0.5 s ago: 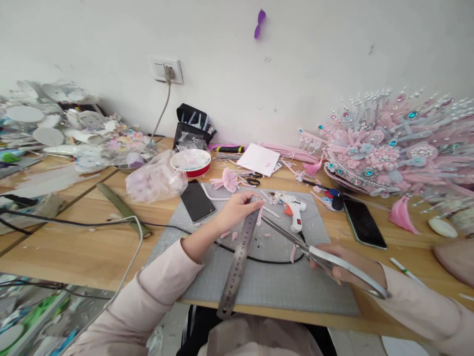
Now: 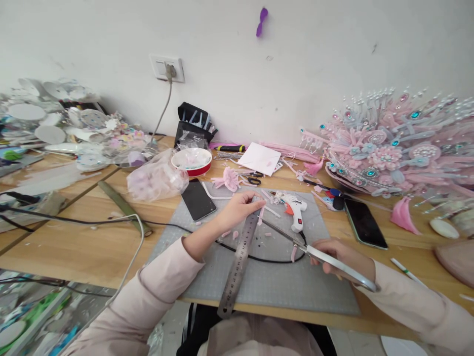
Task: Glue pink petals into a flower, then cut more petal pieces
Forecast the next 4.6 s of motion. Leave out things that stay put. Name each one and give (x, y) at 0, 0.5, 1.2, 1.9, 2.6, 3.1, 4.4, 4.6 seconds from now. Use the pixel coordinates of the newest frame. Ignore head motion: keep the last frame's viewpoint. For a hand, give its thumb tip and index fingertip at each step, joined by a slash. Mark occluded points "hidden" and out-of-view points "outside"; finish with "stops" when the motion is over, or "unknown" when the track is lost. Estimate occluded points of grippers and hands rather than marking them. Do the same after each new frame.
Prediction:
large silver scissors: (309, 249) (308, 244) (304, 241) (290, 235) (287, 233) (283, 236) (288, 242) (288, 242)
short pink pipe cleaner piece: (261, 214) (266, 204) (262, 207) (252, 199) (247, 194) (244, 182) (267, 212) (267, 213)
left hand: (266, 201)/(261, 207) (257, 196)/(259, 191) (252, 215)/(271, 208) (254, 196)/(258, 196) (252, 193)/(256, 194) (248, 187)/(250, 185) (271, 207)/(267, 212) (268, 204)/(266, 211)
right hand: (316, 268)/(317, 268) (304, 257)/(323, 262) (300, 254)/(321, 262) (289, 246)/(297, 252) (284, 254)/(296, 252) (281, 250)/(294, 250) (269, 218)/(267, 218) (271, 217)/(267, 217)

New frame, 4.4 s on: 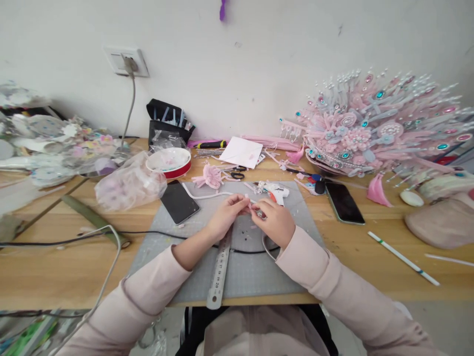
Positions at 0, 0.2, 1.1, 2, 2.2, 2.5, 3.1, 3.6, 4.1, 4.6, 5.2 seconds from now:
large silver scissors: (264, 229) (264, 229) (264, 229) (264, 229) (264, 229) (264, 229) (264, 229) (264, 229) (264, 229) (264, 223) (262, 191)
short pink pipe cleaner piece: (250, 205) (249, 206) (251, 214) (253, 207) (255, 209) (253, 212) (253, 209) (252, 210) (253, 216) (238, 198) (224, 182)
left hand: (252, 199)/(249, 205) (249, 197)/(248, 204) (251, 213)/(248, 217) (257, 206)/(248, 219) (256, 211)/(248, 222) (256, 213)/(250, 222) (257, 208)/(251, 218) (256, 210)/(249, 216) (254, 219)/(251, 223) (243, 193)/(239, 198) (224, 178)/(219, 184)
right hand: (253, 210)/(251, 211) (254, 209)/(251, 210) (253, 212)/(253, 217) (257, 208)/(256, 211) (256, 209)/(255, 213) (255, 210)/(254, 210) (257, 211)/(253, 212) (256, 213)/(253, 214) (252, 218)/(254, 226) (264, 233)/(280, 239) (265, 210)/(260, 206)

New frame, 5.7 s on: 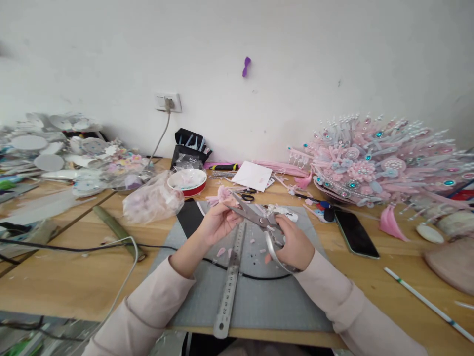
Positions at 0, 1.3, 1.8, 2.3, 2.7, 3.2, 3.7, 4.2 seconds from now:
large silver scissors: (264, 223) (268, 234) (267, 231) (266, 232) (267, 233) (268, 232) (267, 232) (285, 216)
short pink pipe cleaner piece: (231, 207) (240, 200) (236, 205) (237, 209) (239, 209) (244, 203) (241, 202) (228, 236)
left hand: (238, 204)/(232, 207) (240, 203)/(237, 209) (238, 206)/(234, 210) (239, 213)/(234, 215) (241, 209)/(236, 216) (245, 203)/(243, 210) (243, 202)/(240, 208) (231, 239)/(226, 240)
right hand: (262, 253)/(267, 221) (264, 248)/(262, 252) (263, 250)/(266, 250) (268, 253)/(266, 254) (265, 252)/(265, 252) (267, 249)/(264, 252) (263, 250)/(264, 252) (286, 234)/(270, 231)

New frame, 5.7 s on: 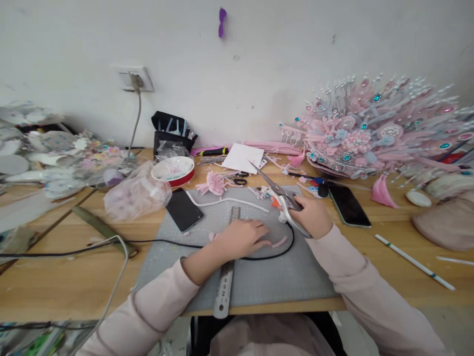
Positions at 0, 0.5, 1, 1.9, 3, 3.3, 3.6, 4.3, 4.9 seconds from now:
large silver scissors: (282, 198) (273, 203) (271, 209) (273, 214) stops
steel ruler: (228, 261) (228, 261) (228, 261) (228, 261) (223, 257) (236, 252) (264, 264) (274, 260) (266, 269)
short pink pipe cleaner piece: (280, 242) (277, 238) (270, 242) (262, 209) (265, 208) (262, 207) (262, 209) (259, 213) (259, 215)
left hand: (269, 245)/(265, 237) (270, 243)/(267, 243) (268, 246)/(270, 242) (259, 224)/(258, 228) (229, 213)/(225, 216) (246, 207)/(239, 208) (265, 216)/(259, 216) (262, 211)/(257, 215) (259, 209)/(257, 213)
right hand: (287, 207)/(292, 213) (279, 214)/(286, 219) (275, 218)/(281, 223) (261, 218)/(257, 224) (260, 217)/(263, 222) (262, 217)/(263, 221) (264, 214)/(265, 222) (261, 220)/(265, 229) (257, 224)/(261, 231)

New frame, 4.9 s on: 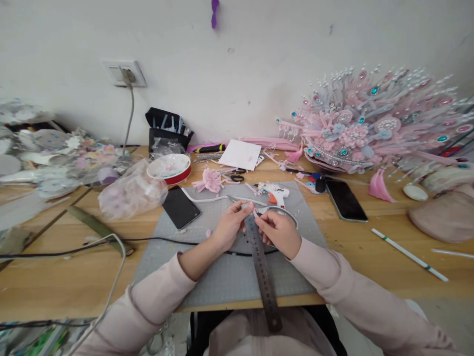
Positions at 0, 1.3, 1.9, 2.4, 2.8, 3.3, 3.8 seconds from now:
large silver scissors: (270, 211) (270, 211) (270, 211) (270, 211) (270, 211) (262, 216) (298, 225)
steel ruler: (261, 265) (247, 267) (249, 269) (252, 269) (251, 266) (235, 252) (234, 255)
short pink pipe cleaner piece: (255, 212) (253, 215) (256, 215) (258, 212) (254, 214) (239, 203) (241, 206)
left hand: (256, 205)/(254, 209) (257, 207)/(253, 210) (259, 210)/(257, 210) (258, 212)/(255, 210) (256, 207)/(253, 207) (243, 194)/(239, 196) (244, 195)/(241, 200)
right hand: (254, 220)/(258, 227) (251, 227)/(254, 237) (254, 223)/(258, 230) (255, 219)/(260, 228) (259, 214)/(265, 224) (268, 221)/(273, 223) (301, 240)/(309, 240)

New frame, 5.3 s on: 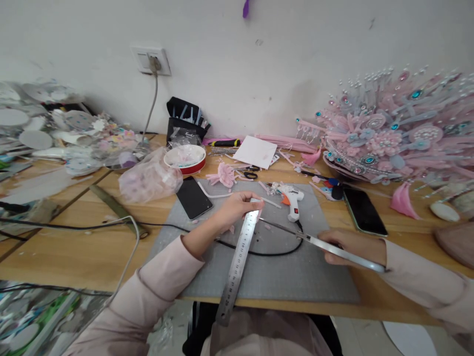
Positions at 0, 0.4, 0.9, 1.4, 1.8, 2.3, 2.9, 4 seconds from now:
large silver scissors: (311, 240) (310, 240) (312, 241) (310, 238) (310, 237) (309, 234) (301, 231) (295, 236)
short pink pipe cleaner piece: (259, 215) (259, 214) (262, 207) (269, 205) (265, 204) (264, 200) (256, 194) (270, 210)
left hand: (266, 204)/(262, 206) (266, 205)/(262, 207) (260, 202)/(258, 196) (263, 213)/(271, 212) (260, 215)/(273, 205) (261, 208)/(270, 197) (259, 196)/(260, 192) (277, 224)/(268, 211)
right hand: (317, 260)/(331, 257) (315, 260)/(329, 261) (314, 256)/(332, 261) (309, 251)/(328, 258) (310, 250)/(326, 256) (312, 248)/(328, 255) (305, 238)/(311, 242) (272, 212)/(268, 209)

